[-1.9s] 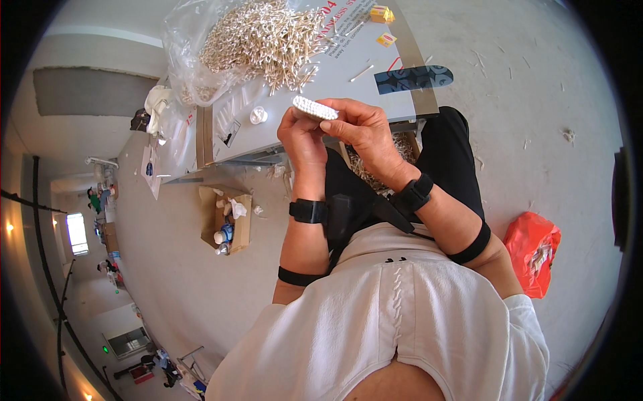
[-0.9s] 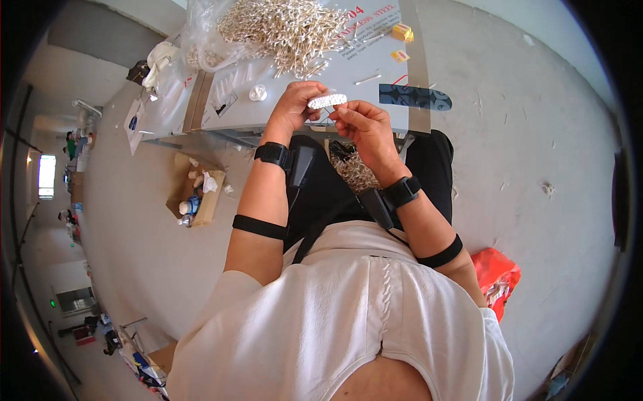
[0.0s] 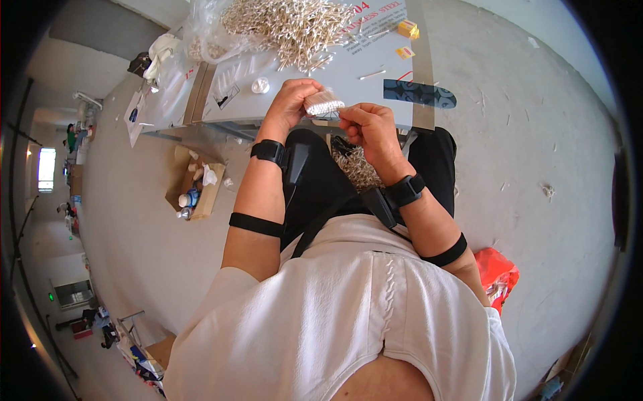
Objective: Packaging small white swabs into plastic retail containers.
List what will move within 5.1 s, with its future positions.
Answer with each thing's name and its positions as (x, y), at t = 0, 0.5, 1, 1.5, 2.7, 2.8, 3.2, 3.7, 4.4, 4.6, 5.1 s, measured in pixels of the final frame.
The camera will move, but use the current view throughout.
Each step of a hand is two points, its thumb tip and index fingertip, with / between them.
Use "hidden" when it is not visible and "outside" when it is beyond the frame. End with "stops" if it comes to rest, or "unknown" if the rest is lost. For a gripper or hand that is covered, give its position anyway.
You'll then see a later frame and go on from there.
clear plastic packet of cotton swabs: (323, 103) (322, 104) (324, 103) (338, 110) (339, 116) (338, 116) (330, 107) (329, 106) (331, 106) (335, 108) (335, 112)
left hand: (316, 87)/(324, 88) (316, 89)/(324, 92) (319, 89)/(324, 94) (334, 85)/(345, 91) (334, 85)/(344, 91) (334, 86)/(346, 90) (329, 89)/(337, 94) (327, 89)/(336, 96) (328, 91)/(337, 99) (330, 89)/(338, 97) (335, 90)/(342, 98)
right hand: (345, 108)/(343, 115) (343, 108)/(346, 116) (345, 112)/(351, 112) (322, 123)/(323, 104) (325, 126)/(322, 108) (324, 128)/(323, 106) (342, 120)/(343, 97) (346, 115)/(344, 100) (345, 114)/(345, 101) (341, 116)/(342, 99) (339, 122)/(339, 102)

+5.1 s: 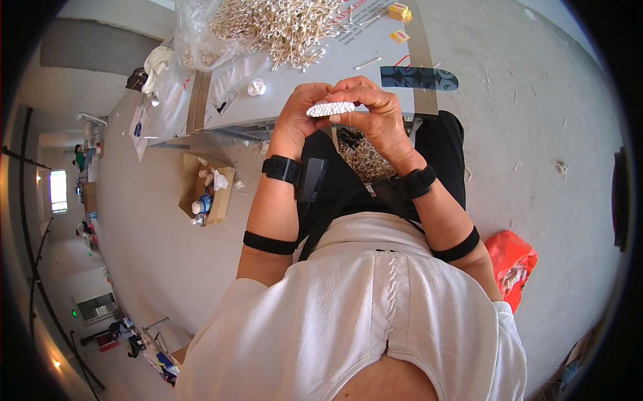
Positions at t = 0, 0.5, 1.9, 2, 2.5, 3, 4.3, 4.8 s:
clear plastic packet of cotton swabs: (330, 108) (325, 103) (318, 104) (318, 104) (319, 104) (322, 104) (322, 105) (317, 106)
left hand: (327, 86)/(336, 92) (319, 87)/(329, 90) stops
right hand: (334, 118)/(330, 99) (348, 110)/(339, 91) (342, 107)/(333, 93) (339, 108)/(332, 93) (344, 106)/(335, 99) (347, 105)/(338, 96) (348, 105)/(338, 94) (344, 102)/(332, 94)

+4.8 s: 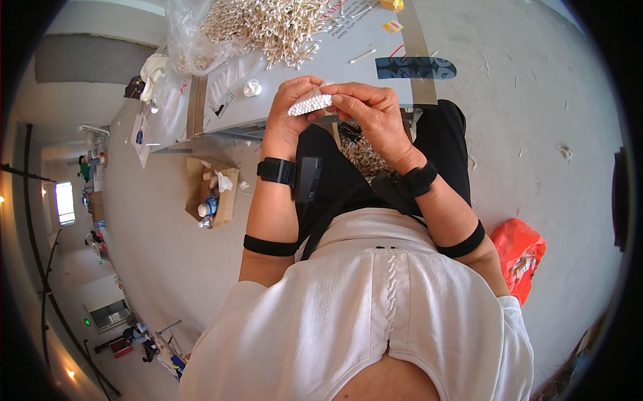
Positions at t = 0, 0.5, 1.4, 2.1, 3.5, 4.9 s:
clear plastic packet of cotton swabs: (310, 103) (312, 102) (318, 103) (331, 96) (343, 88) (354, 105)
left hand: (311, 79)/(321, 84) (312, 80)/(322, 84) (310, 81)/(323, 81) (316, 74)/(325, 79) (349, 97)/(341, 72) (352, 120)/(357, 98)
right hand: (337, 98)/(324, 91) (344, 98)/(327, 92) (354, 102)/(333, 94) (326, 109)/(328, 85) (348, 102)/(345, 89) (352, 100)/(346, 85)

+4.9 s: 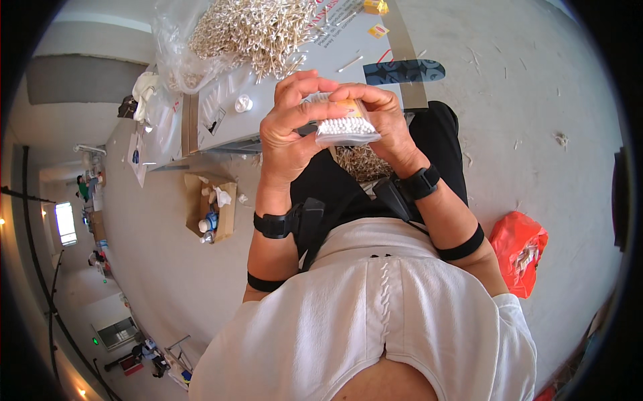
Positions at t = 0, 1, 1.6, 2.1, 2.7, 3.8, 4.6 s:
clear plastic packet of cotton swabs: (344, 118) (326, 102) (327, 97) (368, 82) (396, 57) (408, 62) (416, 59)
left hand: (343, 134)/(346, 113) (322, 112)/(314, 89) (311, 106)/(308, 92) (345, 85)/(344, 64) (383, 60)/(385, 52) (395, 64)/(394, 58) (428, 71)/(416, 43)
right hand: (342, 113)/(334, 99) (341, 114)/(338, 81) (343, 116)/(342, 89) (348, 86)/(345, 65) (390, 53)/(393, 44) (406, 58)/(409, 50) (409, 61)/(416, 50)

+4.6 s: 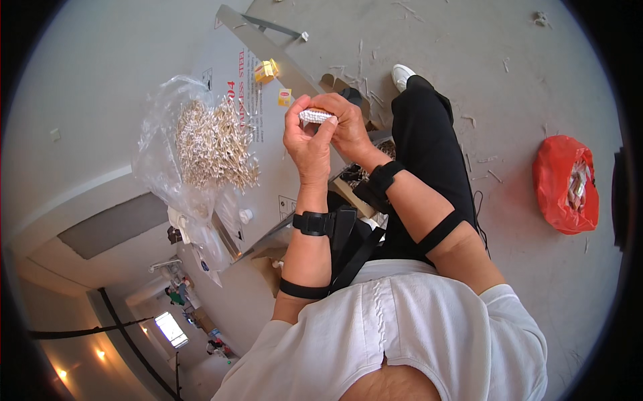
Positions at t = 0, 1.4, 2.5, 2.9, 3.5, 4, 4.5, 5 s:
left hand: (334, 119)/(307, 98) (327, 119)/(310, 104) (318, 115)/(312, 103) (304, 115)/(310, 103) (282, 120)/(304, 105) (295, 118)/(296, 122) (292, 116)/(297, 122) (311, 119)/(306, 112)
right hand: (314, 122)/(311, 106) (312, 124)/(309, 110) (312, 124)/(310, 109) (309, 126)/(307, 110) (309, 127)/(305, 112) (308, 129)/(304, 117) (308, 129)/(304, 117) (310, 124)/(305, 112)

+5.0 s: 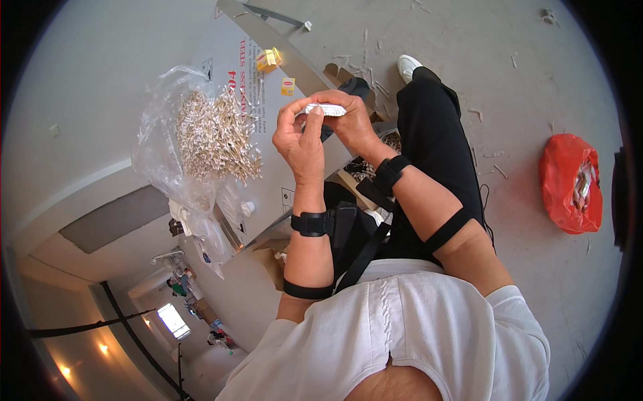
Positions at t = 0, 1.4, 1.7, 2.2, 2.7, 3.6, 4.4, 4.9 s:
clear plastic packet of cotton swabs: (325, 110) (324, 111) (324, 113) (320, 114) (320, 114) (318, 124) (313, 130) (313, 129)
left hand: (317, 109)/(311, 102) (313, 111)/(308, 101) (327, 113)/(310, 101) (329, 111)/(314, 104) (321, 120)/(311, 99) (333, 133)/(325, 113) (334, 138)/(329, 120) (334, 136)/(328, 121)
right hand: (315, 115)/(310, 102) (314, 115)/(310, 101) (317, 114)/(312, 100) (315, 116)/(315, 101) (315, 118)/(309, 101) (309, 129)/(303, 117) stops

